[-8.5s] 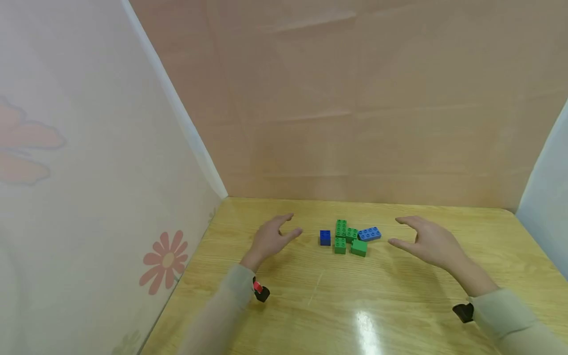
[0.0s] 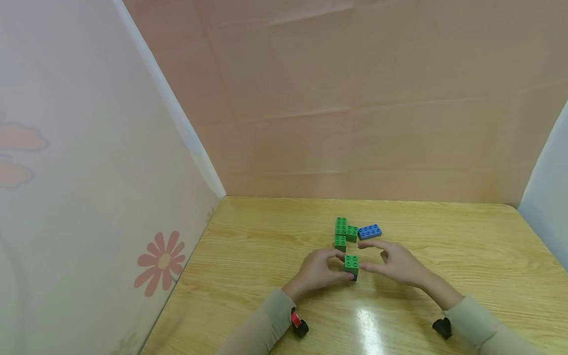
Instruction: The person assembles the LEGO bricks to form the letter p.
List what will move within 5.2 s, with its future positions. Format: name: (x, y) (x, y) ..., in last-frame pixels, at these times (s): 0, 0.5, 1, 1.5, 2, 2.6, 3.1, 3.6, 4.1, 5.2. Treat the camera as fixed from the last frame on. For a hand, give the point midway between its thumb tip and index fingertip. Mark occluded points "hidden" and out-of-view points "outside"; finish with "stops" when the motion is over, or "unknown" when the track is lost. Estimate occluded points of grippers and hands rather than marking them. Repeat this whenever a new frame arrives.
long blue brick: (370, 232) (370, 232) (370, 232) (371, 232) (370, 233) (371, 232) (375, 231) (376, 231) (373, 232) (362, 256)
right hand: (366, 257) (375, 239) (377, 231) (375, 232) (375, 233) (375, 233) (380, 233) (382, 233) (379, 236) (368, 261)

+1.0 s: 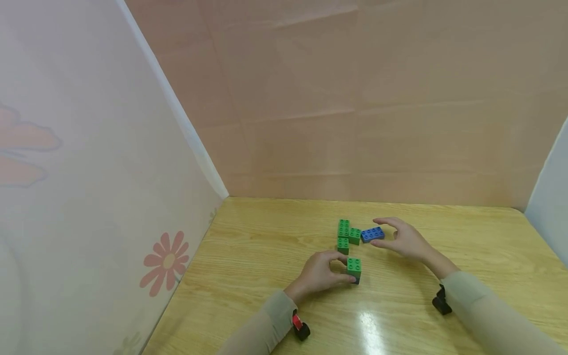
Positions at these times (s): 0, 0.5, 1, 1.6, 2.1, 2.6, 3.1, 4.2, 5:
long blue brick: (373, 235) (373, 234) (373, 235) (374, 234) (377, 233) (378, 233) (376, 235) (364, 258) (362, 260)
right hand: (380, 234) (378, 235) (378, 235) (378, 236) (383, 235) (384, 236) (381, 239) (370, 264) (367, 267)

